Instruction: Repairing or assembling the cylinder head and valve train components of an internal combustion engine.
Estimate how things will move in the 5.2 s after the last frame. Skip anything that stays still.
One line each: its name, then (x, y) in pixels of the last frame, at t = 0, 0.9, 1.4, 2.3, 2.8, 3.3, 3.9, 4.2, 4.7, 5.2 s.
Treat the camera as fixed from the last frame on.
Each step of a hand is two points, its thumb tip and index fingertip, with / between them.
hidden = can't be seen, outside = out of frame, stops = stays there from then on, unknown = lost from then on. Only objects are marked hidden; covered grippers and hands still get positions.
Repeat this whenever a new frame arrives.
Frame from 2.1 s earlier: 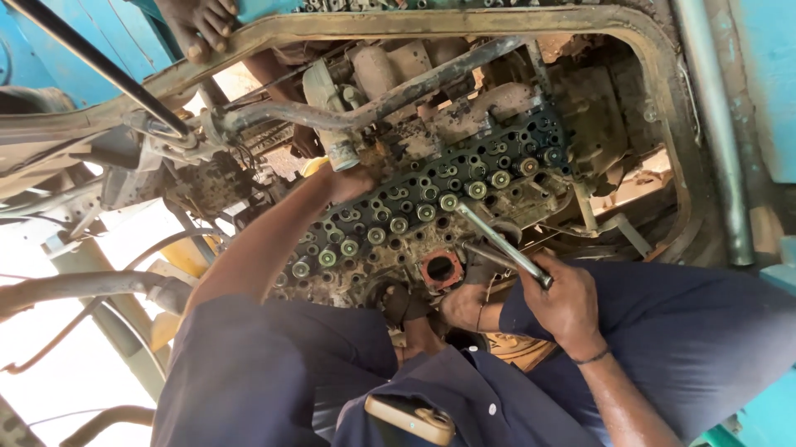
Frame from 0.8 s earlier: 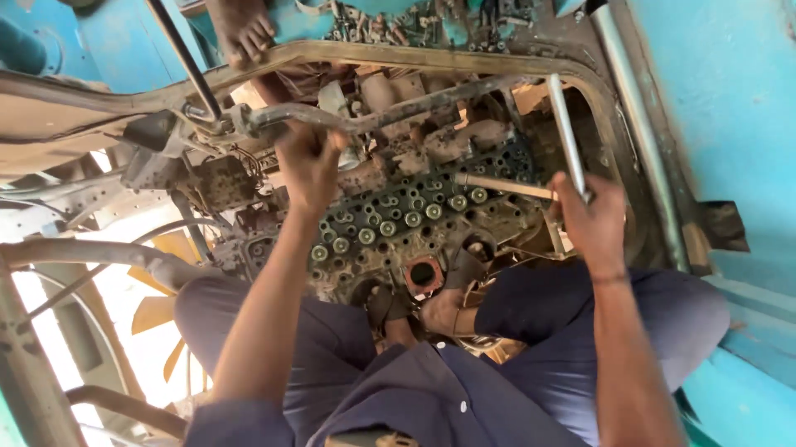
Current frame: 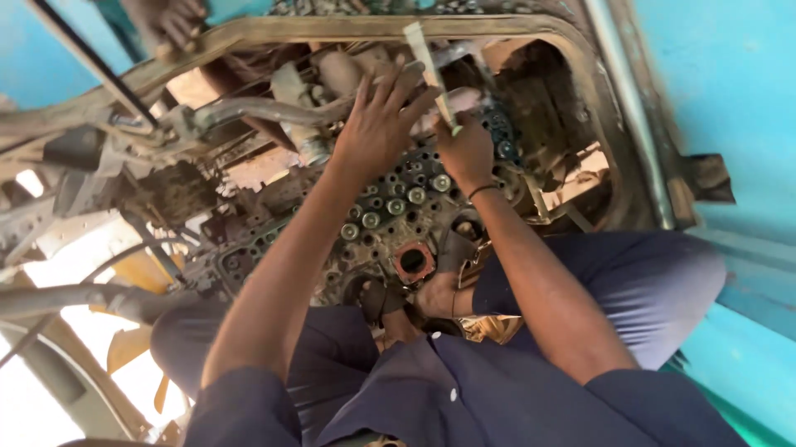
steel T-handle socket wrench: (445, 114) (454, 136) (464, 140) (431, 148) (446, 136) (429, 134) (440, 149) (429, 144) (447, 136) (440, 134)
left hand: (412, 143)/(429, 88) (423, 163)/(427, 143) (467, 147)/(465, 122) (453, 163)/(444, 116) (450, 150)/(449, 137) (445, 144)/(422, 118) (536, 161)/(515, 129) (451, 142)/(416, 95) (457, 153)/(443, 100) (489, 115)/(469, 75)
right hand: (433, 122)/(447, 134) (449, 155)/(450, 129) (493, 118)/(505, 85) (499, 162)/(503, 141) (488, 147)/(490, 149) (471, 154)/(474, 133) (422, 166)/(430, 148) (428, 158)/(428, 146) (438, 146)/(435, 137) (414, 147)/(414, 137)

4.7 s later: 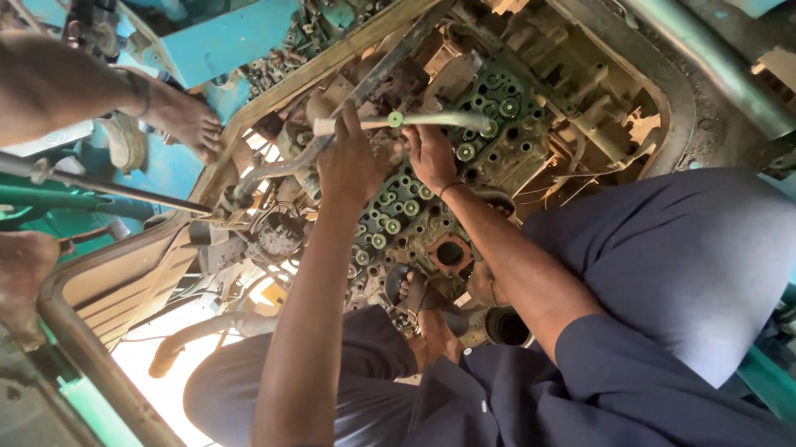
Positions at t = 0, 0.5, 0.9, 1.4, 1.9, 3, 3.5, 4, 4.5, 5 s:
steel T-handle socket wrench: (396, 119) (398, 116) (417, 85) (424, 109) (383, 124) (356, 120) (340, 139) (364, 140) (393, 94) (511, 116)
left hand: (395, 140)/(351, 97) (408, 89)/(371, 58) (429, 80)/(386, 72) (441, 84)/(391, 72) (418, 110)/(383, 79) (309, 135)/(289, 132) (292, 163)/(267, 166) (386, 173)/(383, 155) (412, 139)/(417, 133) (426, 115)/(429, 121)
right hand: (407, 127)/(403, 117) (398, 131)/(399, 120) (403, 141)/(403, 129) (406, 141)/(407, 134) (396, 151)/(396, 137) (363, 125)/(366, 106) (357, 95)/(361, 77) (348, 153)/(348, 129) (382, 110)/(385, 111) (495, 117)/(484, 120)

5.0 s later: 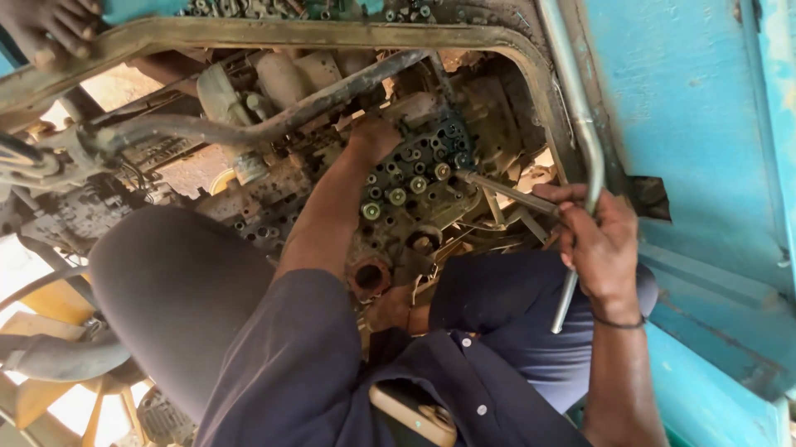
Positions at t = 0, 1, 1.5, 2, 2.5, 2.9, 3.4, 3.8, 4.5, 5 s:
steel T-handle socket wrench: (590, 205) (486, 132) (469, 116) (458, 112) (480, 130) (497, 136) (519, 128) (494, 127) (493, 123) (496, 113)
left hand: (373, 141)/(373, 147) (395, 161)/(386, 163) (377, 133)/(372, 136) (382, 41)/(372, 4) (478, 139)/(475, 128) (505, 140)/(502, 142) (498, 183)/(506, 148) (462, 127)/(466, 104) (433, 162)/(443, 125) (454, 151)/(470, 119)
right hand: (570, 200)/(554, 197) (472, 124)/(468, 119) (467, 115)/(469, 109) (456, 115)/(459, 104) (536, 115)/(524, 106) (523, 99)/(511, 107) (482, 168)/(480, 166) (508, 109)/(509, 117) (501, 151)/(472, 146) (530, 147)/(528, 135)

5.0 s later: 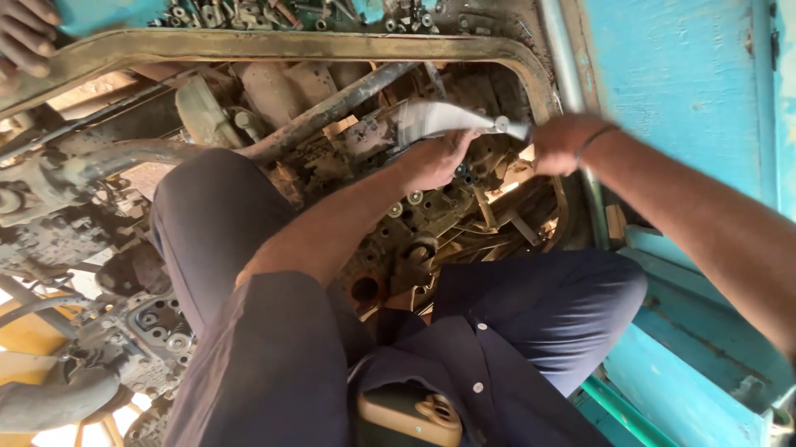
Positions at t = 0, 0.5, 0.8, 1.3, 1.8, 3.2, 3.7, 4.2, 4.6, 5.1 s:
steel T-handle socket wrench: (501, 124) (478, 120) (461, 125) (467, 111) (465, 111) (570, 187) (436, 165) (472, 185) (499, 200) (566, 234)
left hand: (455, 162)/(471, 128) (440, 153)/(460, 120) (428, 144)/(454, 112) (422, 137)/(436, 100) (431, 127)/(441, 96) (373, 109)/(376, 107) (521, 135)/(507, 130) (683, 168)/(670, 161) (553, 145)/(543, 139) (483, 68)/(487, 55)
right hand: (539, 164)/(535, 148) (516, 138)/(500, 130) (497, 142)/(454, 121) (461, 158)/(447, 150) (444, 143)/(449, 149) (561, 167)/(550, 173) (444, 191)/(452, 211) unknown

